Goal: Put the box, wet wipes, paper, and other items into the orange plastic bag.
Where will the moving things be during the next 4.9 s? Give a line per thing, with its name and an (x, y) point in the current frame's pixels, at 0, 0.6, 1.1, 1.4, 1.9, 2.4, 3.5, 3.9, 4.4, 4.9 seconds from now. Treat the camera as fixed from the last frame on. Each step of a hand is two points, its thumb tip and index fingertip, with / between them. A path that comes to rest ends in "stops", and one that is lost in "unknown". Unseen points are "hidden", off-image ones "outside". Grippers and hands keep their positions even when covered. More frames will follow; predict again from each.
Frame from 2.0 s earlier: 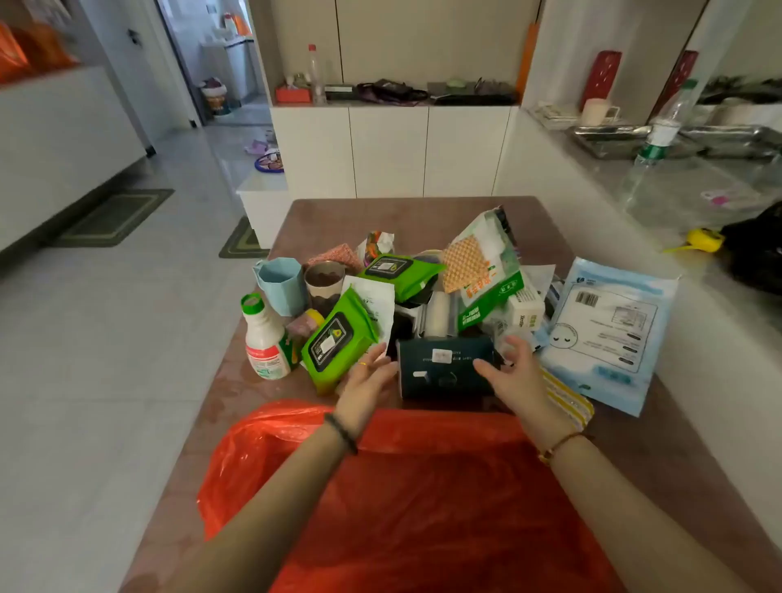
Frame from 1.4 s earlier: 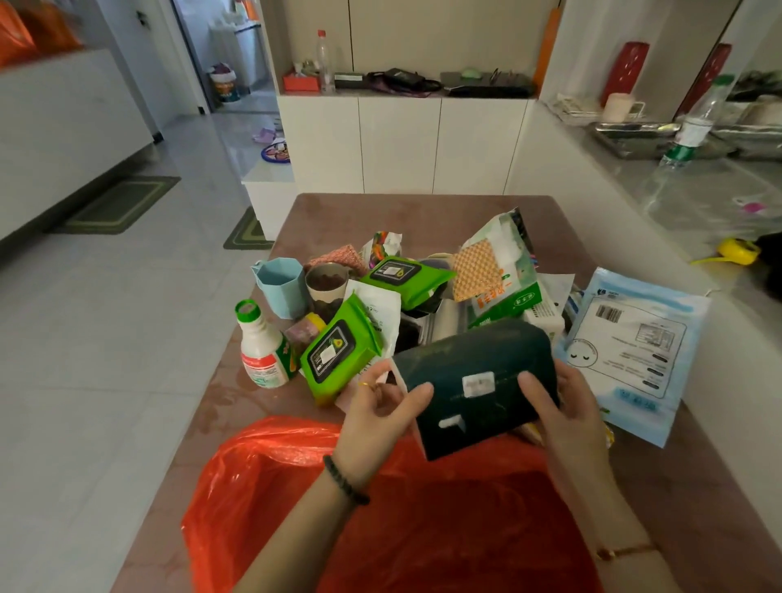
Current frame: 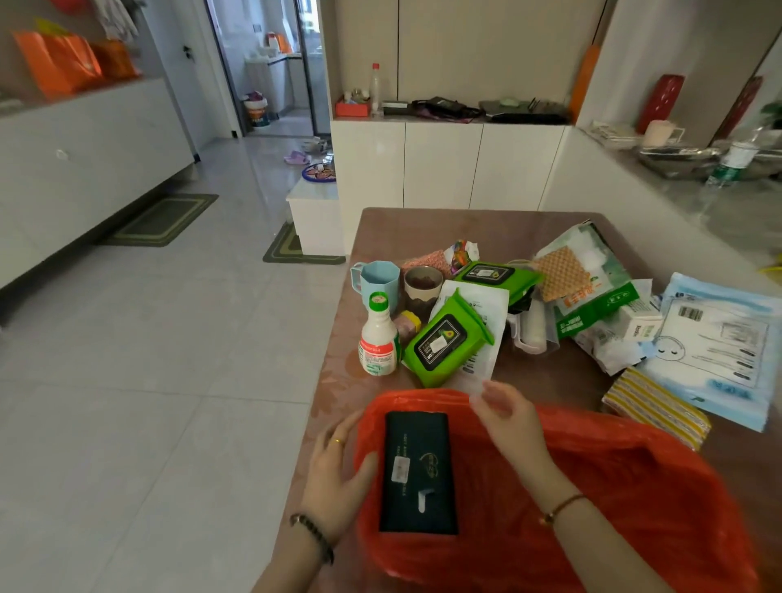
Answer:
green wet wipes pack: (447, 339) (440, 338) (447, 340) (510, 379) (500, 484) (476, 469) stops
white printed flat pouch: (483, 324) (483, 324) (483, 324) (483, 324) (483, 324) (483, 324) (527, 356) (542, 364) (547, 385) (520, 508)
light blue flat pouch: (715, 347) (715, 347) (715, 347) (715, 347) (715, 347) (715, 347) (715, 347) (715, 351) (650, 365) (570, 458)
left hand: (375, 450)/(367, 405) (444, 360)/(428, 329) (443, 370)/(424, 336) (514, 395)/(490, 356) (466, 435)/(454, 394) (455, 396)/(449, 365) (514, 341)/(517, 335) (535, 351)/(534, 347) (558, 363)/(565, 360) (551, 438)/(552, 429)
right hand: (468, 400)/(478, 385) (487, 303)/(482, 316) (466, 327)/(468, 327) (548, 325)/(545, 320) (497, 455)/(493, 451) (520, 377)/(523, 366) (673, 278)/(681, 271) (737, 374)/(742, 381) (711, 372)/(714, 366) (634, 458)/(632, 464)

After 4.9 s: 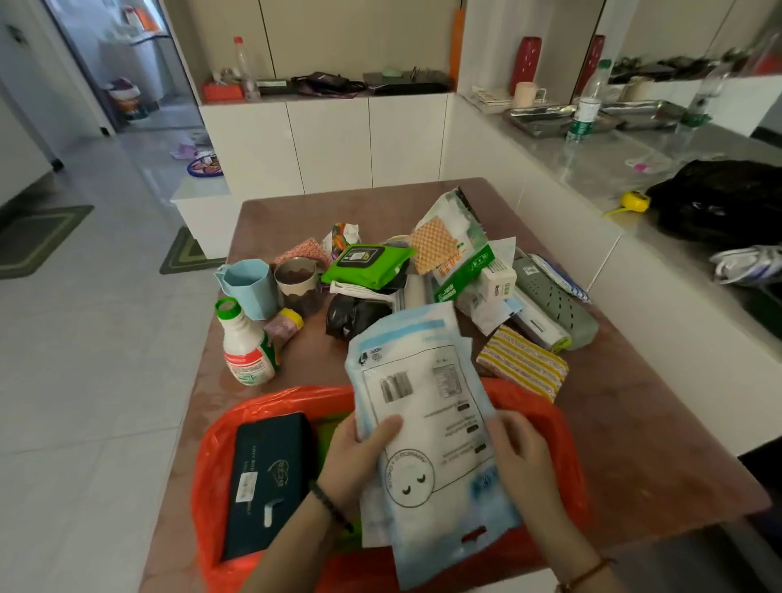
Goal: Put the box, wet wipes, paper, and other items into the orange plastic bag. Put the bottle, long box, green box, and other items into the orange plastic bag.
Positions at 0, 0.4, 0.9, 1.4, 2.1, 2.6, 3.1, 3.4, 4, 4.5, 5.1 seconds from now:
orange plastic bag: (379, 483) (388, 471) (369, 464) (398, 481) (419, 455) (419, 455) (419, 455) (419, 455) (403, 482) (400, 475) (400, 475)
white printed flat pouch: (375, 501) (357, 564) (383, 501) hidden hidden hidden (414, 534) (414, 534) (414, 534) (414, 534) hidden
light blue flat pouch: (430, 434) (449, 524) (435, 458) (464, 483) (455, 484) stops
yellow striped sponge: (523, 362) (523, 362) (523, 362) (523, 362) (523, 362) (433, 337) (398, 391) (384, 402) (453, 420) stops
gray glittery sponge: hidden hidden hidden hidden hidden (520, 364) (574, 290) (433, 423) (496, 435) (489, 421) (489, 421)
left hand: (401, 422)/(405, 411) (418, 497)/(428, 491) (408, 432)/(404, 420) (428, 459)/(380, 391) (479, 351)/(466, 318) (437, 338)/(433, 328) (401, 387)/(392, 376) (424, 422)/(412, 403) (497, 428)/(474, 420) (327, 366)/(328, 371) (251, 324)/(235, 304)
right hand: (486, 420)/(482, 426) (532, 393)/(526, 374) (555, 509)/(548, 486) (596, 529)/(579, 516) (525, 364)/(535, 354) (527, 359)/(532, 338) (569, 288)/(564, 276) (435, 418)/(434, 399) (545, 381)/(530, 374) (394, 362)/(394, 305) (335, 409)/(344, 358)

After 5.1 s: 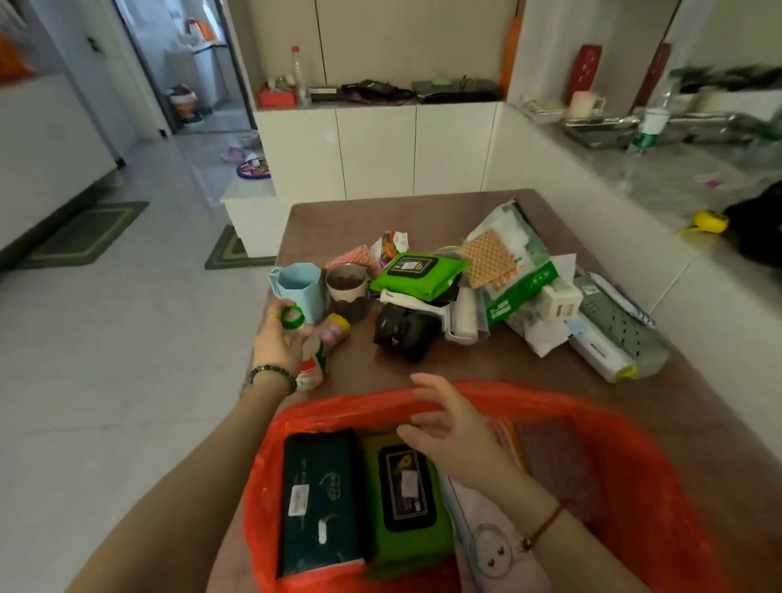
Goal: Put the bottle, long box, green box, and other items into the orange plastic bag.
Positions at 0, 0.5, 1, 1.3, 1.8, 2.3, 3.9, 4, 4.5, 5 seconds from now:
orange plastic bag: (464, 489) (464, 489) (464, 489) (475, 489) (473, 476) (490, 465) (486, 476) (488, 473) (474, 482) (474, 482)
white bottle with green cap: (305, 355) (484, 414) (585, 515) (588, 524) (589, 470) (622, 484) stops
long white box: (560, 298) (560, 298) (560, 298) (560, 298) (560, 298) (559, 282) outside outside outside outside
left hand: (306, 328)/(292, 308) (492, 383)/(483, 332) (578, 440)/(584, 434) (597, 442)/(593, 424) (554, 408)/(540, 390) (436, 378)/(436, 358) outside/(374, 591) outside/(367, 565) (350, 378)/(368, 385) (378, 268)/(392, 278)
right hand: (395, 425)/(405, 372) (470, 486)/(475, 382) (643, 477)/(663, 431) (637, 448)/(631, 438) (626, 432)/(626, 429) (534, 299)/(553, 265) outside/(525, 547) (517, 591)/(483, 524) (478, 350)/(475, 336) (408, 293)/(421, 250)

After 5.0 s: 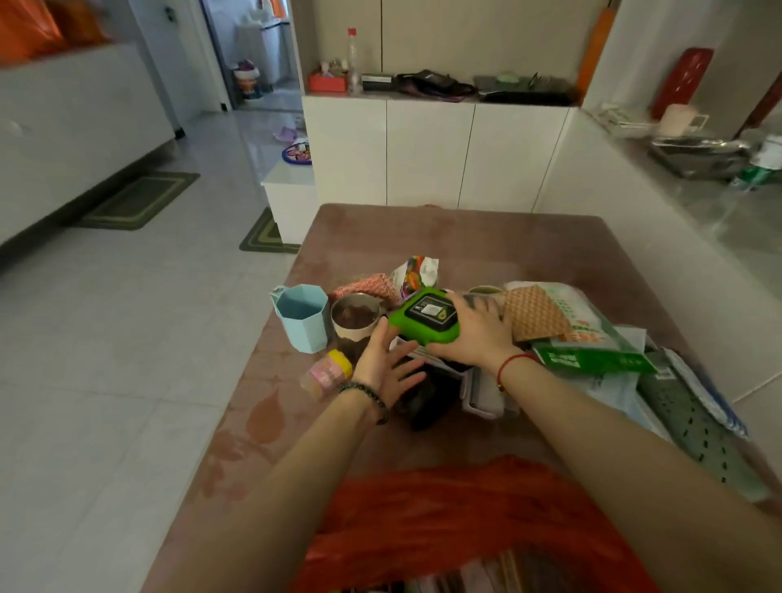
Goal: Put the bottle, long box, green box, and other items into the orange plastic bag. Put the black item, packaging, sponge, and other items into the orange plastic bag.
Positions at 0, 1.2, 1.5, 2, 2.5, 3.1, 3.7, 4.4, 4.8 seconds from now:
orange plastic bag: (470, 538) outside outside (419, 569) (419, 569) (419, 569) outside (428, 529) (428, 529)
green wet wipes pack: (430, 317) outside (357, 572) (348, 574) stops
black roll of bags: (430, 394) (430, 394) (430, 394) (416, 389) (421, 406) (578, 554) outside hidden hidden
left hand: (389, 318)/(407, 326) (318, 493)/(322, 470) (319, 486)/(337, 485) (359, 373)/(351, 355) (410, 371)/(393, 373) outside/(508, 511) (438, 502)/(438, 502) (417, 350)/(423, 355) (444, 320)/(472, 326)
right hand: (424, 347)/(449, 291) outside outside/(351, 554) (418, 391)/(452, 372) (421, 389)/(448, 377) (611, 533)/(619, 518) outside (459, 321)/(470, 327) (486, 335)/(488, 323)

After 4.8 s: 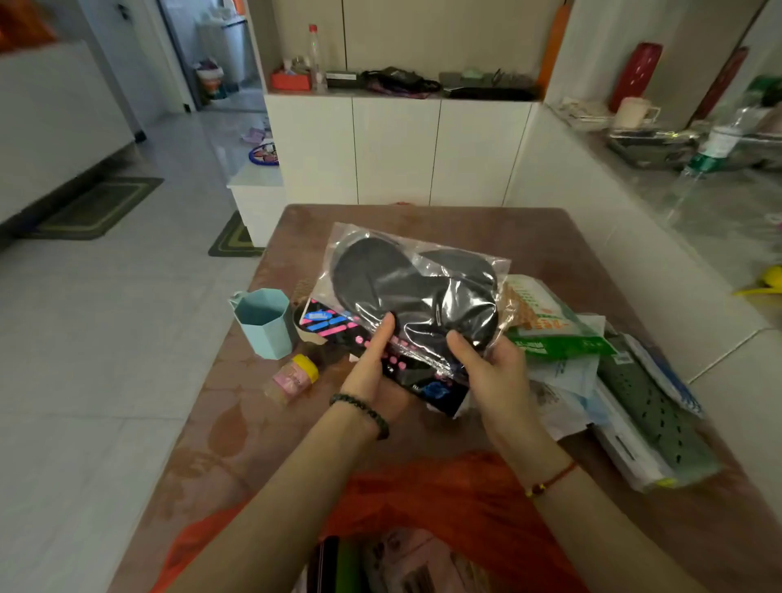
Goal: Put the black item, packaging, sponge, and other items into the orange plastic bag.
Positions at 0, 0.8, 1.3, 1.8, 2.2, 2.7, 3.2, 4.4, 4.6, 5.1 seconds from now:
orange plastic bag: (391, 532) (391, 532) (391, 532) outside outside (438, 557) (440, 539) stops
packaged black eye mask with colorful card: (409, 312) (386, 370) (469, 486) outside outside outside stops
orange woven sponge: (513, 308) (506, 270) (493, 451) outside outside (421, 572) stops
green and white disposable gloves pack: (546, 320) (546, 320) (546, 320) (546, 320) (546, 320) (546, 320) (527, 294) (379, 372) (386, 391) (354, 429)
white packet with pink round pad: (565, 369) (565, 369) (565, 369) (565, 369) (565, 369) (565, 369) (565, 369) (549, 310) (604, 266) (469, 514)
left hand: (402, 319)/(431, 323) (377, 362)/(377, 355) (383, 414)/(417, 432) (328, 468)/(348, 455) (338, 431)/(344, 453) (365, 433)/(375, 408) (448, 320)/(455, 325) (376, 358)/(376, 331) (376, 375)/(376, 338) (395, 521)/(413, 494)
right hand: (444, 331)/(446, 320) (500, 274)/(504, 273) (501, 462)/(498, 405) outside/(439, 569) outside/(439, 587) (500, 504)/(495, 506) (512, 318)/(509, 291) (572, 314)/(565, 304) (661, 265)/(649, 274) (508, 501)/(526, 474)

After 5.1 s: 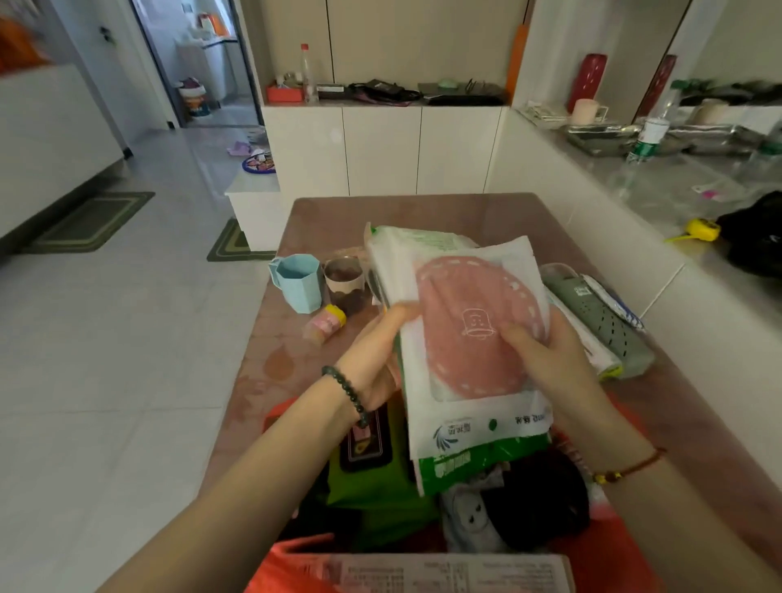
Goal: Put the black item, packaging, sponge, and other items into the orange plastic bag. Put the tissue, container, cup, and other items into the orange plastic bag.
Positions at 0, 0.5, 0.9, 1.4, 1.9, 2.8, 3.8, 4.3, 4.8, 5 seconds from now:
orange plastic bag: (452, 501) (464, 477) (479, 455) (470, 479) (426, 465) (426, 465) (426, 465) (452, 457) (471, 415) (471, 415)
green and white disposable gloves pack: (409, 275) (500, 562) outside hidden hidden hidden hidden hidden hidden hidden
white packet with pink round pad: (477, 342) (515, 411) (401, 505) (389, 410) (397, 434) stops
blue and white tissue pack: (526, 311) (526, 311) (526, 311) (526, 311) (526, 311) (527, 310) (520, 471) (528, 406) (515, 411) (515, 411)
left hand: (439, 310)/(446, 310) (356, 417)/(345, 355) (295, 367)/(296, 366) (301, 416)/(294, 418) (355, 303)/(362, 314) (490, 287)/(489, 293) (502, 405)/(518, 418) (524, 355)/(500, 359) (498, 358)/(501, 366) (433, 254)/(450, 261)
right hand: (499, 313)/(508, 297) (526, 407)/(518, 378) (399, 492)/(398, 464) (364, 445)/(372, 418) (542, 339)/(536, 326) (534, 319)/(542, 321) (537, 404)/(551, 359) (563, 360)/(552, 349) (543, 347)/(532, 344) (488, 284)/(497, 278)

